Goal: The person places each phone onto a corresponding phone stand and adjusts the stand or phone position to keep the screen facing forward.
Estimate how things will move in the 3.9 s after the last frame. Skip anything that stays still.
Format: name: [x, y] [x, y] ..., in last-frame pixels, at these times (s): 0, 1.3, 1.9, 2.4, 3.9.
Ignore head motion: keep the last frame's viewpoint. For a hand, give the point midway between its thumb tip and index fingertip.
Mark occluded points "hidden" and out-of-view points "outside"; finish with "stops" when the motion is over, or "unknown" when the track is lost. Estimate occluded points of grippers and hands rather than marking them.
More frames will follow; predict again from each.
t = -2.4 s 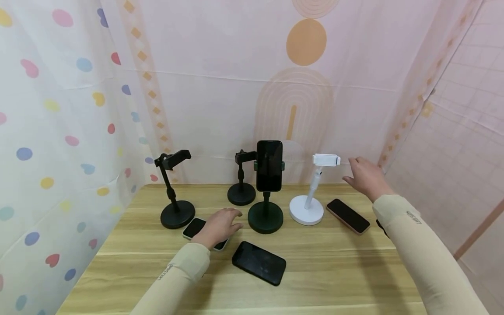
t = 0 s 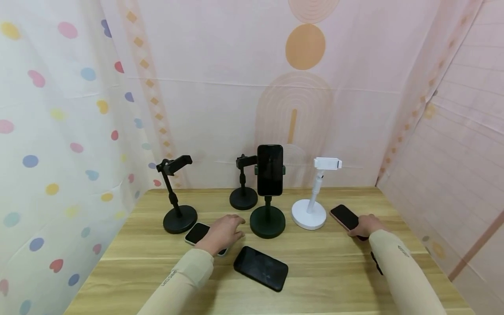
pink-edged phone: [349, 221] [351, 222] [353, 210] [355, 193] [358, 169]
left hand: [234, 227] [239, 229] [241, 227] [247, 227] [276, 219]
right hand: [342, 228] [341, 230] [339, 222] [338, 206] [337, 179]

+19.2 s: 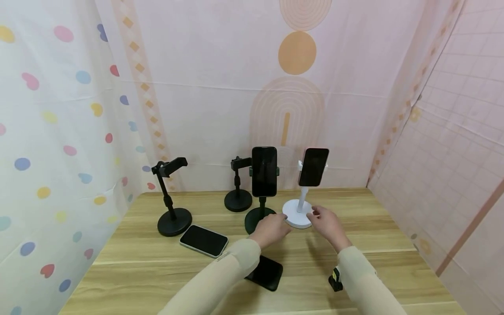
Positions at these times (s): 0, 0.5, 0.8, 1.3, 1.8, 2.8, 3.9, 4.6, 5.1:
short black phone stand: [238, 183] [238, 183] [238, 183] [238, 183] [238, 183] [238, 183] [229, 195] [229, 200] [229, 201]
left hand: [277, 223] [250, 235] [234, 232] [219, 220] [219, 197] [227, 172] [218, 178] [219, 184] [213, 179]
right hand: [298, 210] [288, 234] [284, 245] [277, 253] stops

